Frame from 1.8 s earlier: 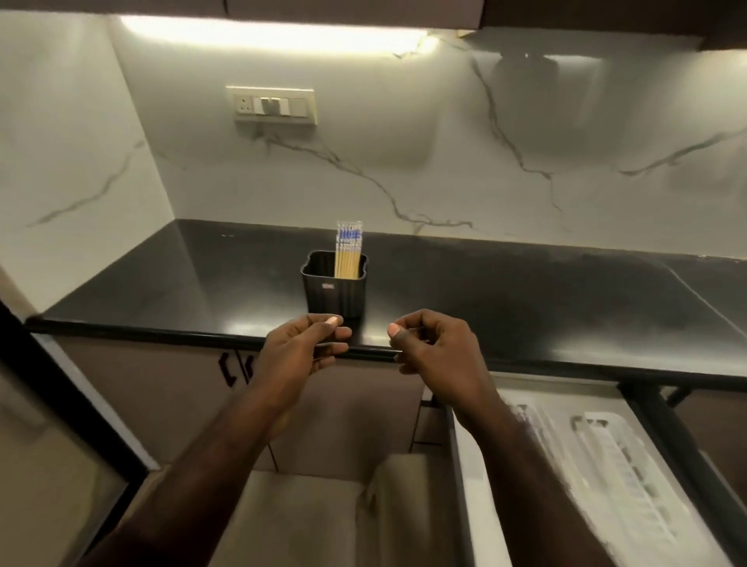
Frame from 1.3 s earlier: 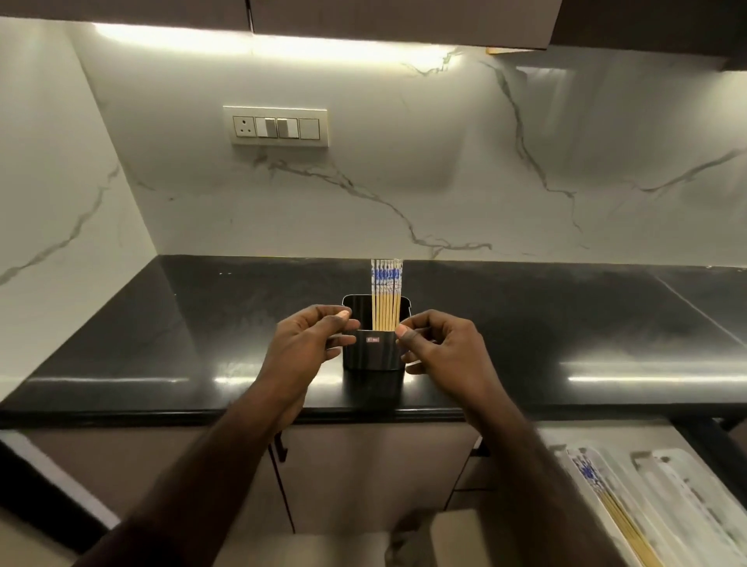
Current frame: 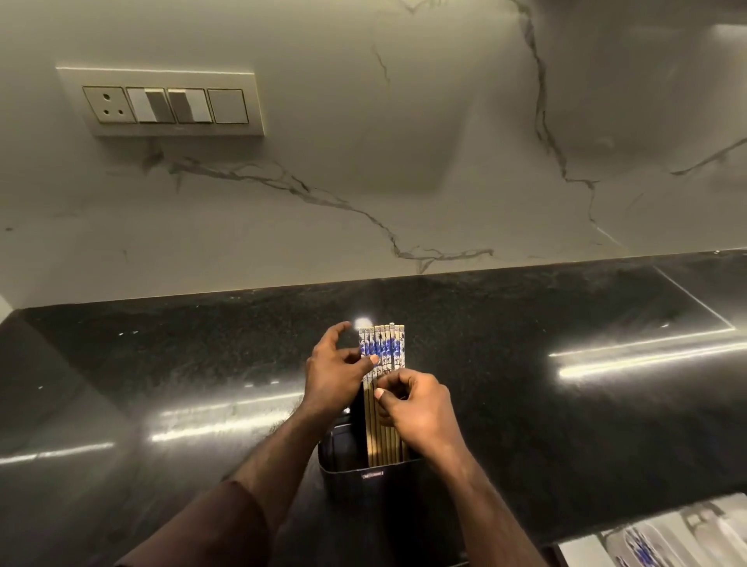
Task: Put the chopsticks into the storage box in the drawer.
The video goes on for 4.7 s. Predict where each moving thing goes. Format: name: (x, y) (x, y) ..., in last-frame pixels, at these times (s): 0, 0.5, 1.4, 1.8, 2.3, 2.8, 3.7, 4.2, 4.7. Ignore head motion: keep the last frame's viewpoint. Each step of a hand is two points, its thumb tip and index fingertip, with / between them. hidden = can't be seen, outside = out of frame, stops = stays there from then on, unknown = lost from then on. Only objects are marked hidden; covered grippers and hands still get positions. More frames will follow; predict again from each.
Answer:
bunch of blue-patterned wooden chopsticks: (369, 395) (361, 392) (374, 382) (393, 431) outside outside outside outside outside
left hand: (375, 358)/(350, 321) (366, 352)/(348, 318) (354, 321)/(363, 317) (361, 348)/(376, 344) (505, 546)/(518, 536) outside outside outside outside
right hand: (378, 389)/(374, 382) (375, 398)/(375, 387) (375, 403)/(365, 393) (410, 477)/(392, 470) outside unknown

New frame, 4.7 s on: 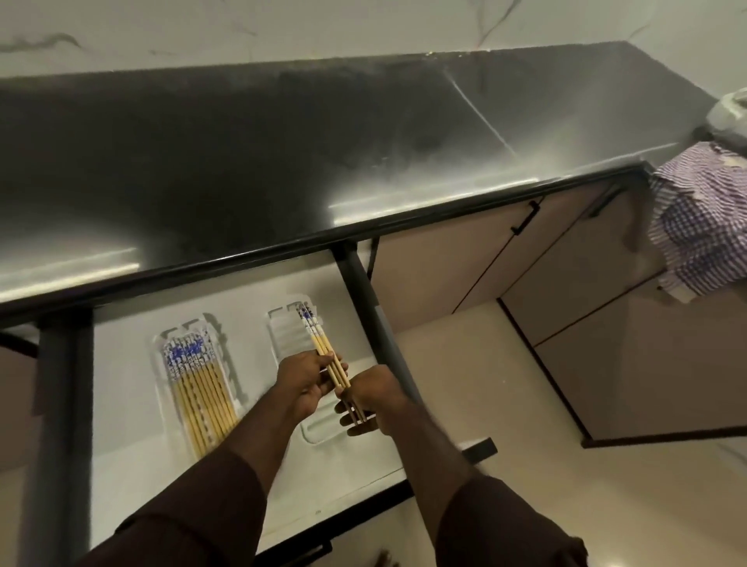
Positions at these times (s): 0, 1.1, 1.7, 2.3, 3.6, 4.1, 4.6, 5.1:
bunch of blue-patterned wooden chopsticks: (331, 362) (323, 352) (319, 354) (319, 357) (325, 350) stops
left hand: (330, 358)/(338, 358) (331, 362)/(330, 363) (329, 369)/(311, 363) (341, 384)/(324, 360) (223, 332)/(238, 333) outside unknown
right hand: (339, 392)/(339, 401) (325, 394)/(326, 392) (331, 390)/(330, 391) (341, 393)/(342, 386) (272, 337)/(271, 320) outside unknown

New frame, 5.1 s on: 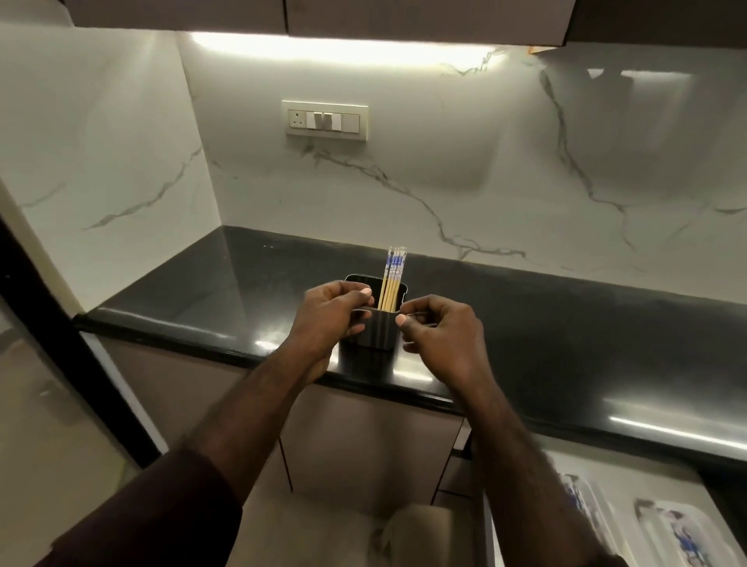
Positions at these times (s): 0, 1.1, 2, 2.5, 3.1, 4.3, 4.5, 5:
bunch of blue-patterned wooden chopsticks: (390, 281) (386, 284) (386, 247) (421, 263) (655, 476) outside outside outside
left hand: (363, 291)/(371, 292) (393, 268)/(389, 250) (392, 214)/(394, 200) (422, 220)/(427, 209) (663, 419)/(685, 420) outside outside outside
right hand: (401, 318)/(399, 311) (393, 274)/(392, 269) (381, 255)/(378, 255) (415, 287)/(405, 297) (639, 554)/(613, 547) outside outside outside

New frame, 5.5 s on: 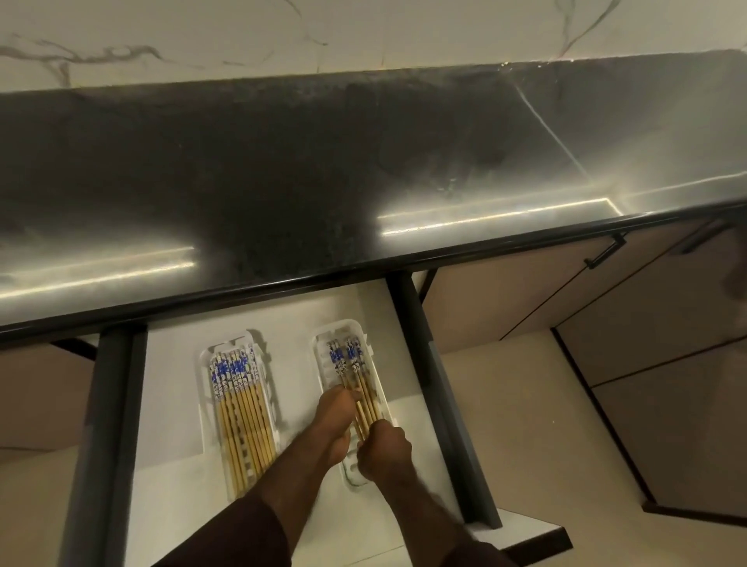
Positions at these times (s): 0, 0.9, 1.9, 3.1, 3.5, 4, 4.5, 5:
left hand: (356, 398)/(368, 388) (354, 396)/(367, 395) outside outside outside outside outside outside
right hand: (358, 442)/(369, 433) (351, 434)/(361, 416) outside outside outside outside outside outside

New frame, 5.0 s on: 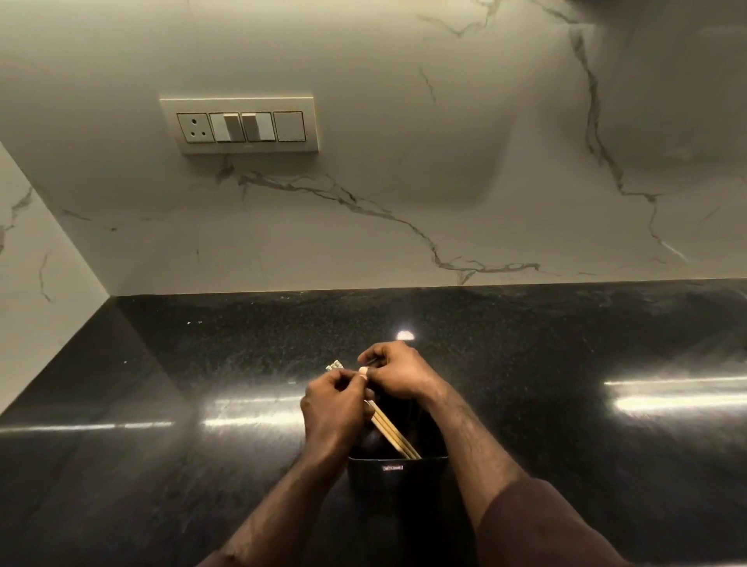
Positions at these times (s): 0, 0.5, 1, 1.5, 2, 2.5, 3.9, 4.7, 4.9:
bunch of blue-patterned wooden chopsticks: (376, 414) (378, 412) (392, 382) (395, 348) (431, 448) outside outside outside outside
left hand: (359, 378)/(370, 381) (352, 368)/(354, 371) (374, 336)/(379, 335) (368, 262)/(379, 265) (416, 324)/(434, 325) outside outside outside outside
right hand: (360, 371)/(358, 360) (353, 385)/(347, 368) (387, 383)/(382, 364) (401, 379)/(377, 381) (435, 494)/(407, 525) outside unknown

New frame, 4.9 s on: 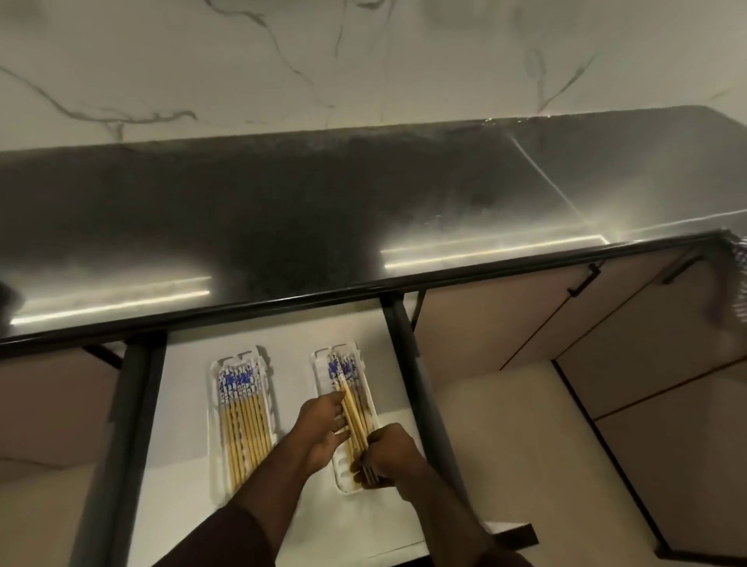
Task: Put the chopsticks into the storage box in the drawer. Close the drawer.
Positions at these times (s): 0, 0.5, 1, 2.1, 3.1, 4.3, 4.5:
bunch of blue-patterned wooden chopsticks: (353, 416) (339, 416) (336, 415) (337, 413) hidden hidden hidden
left hand: (343, 396)/(355, 401) (341, 394)/(355, 397) (347, 394)/(358, 399) (345, 402)/(360, 411) (294, 393)/(309, 397) outside outside
right hand: (359, 456)/(362, 448) (340, 454)/(347, 446) (337, 445)/(350, 439) (347, 436)/(348, 444) (341, 427)/(345, 409) outside outside

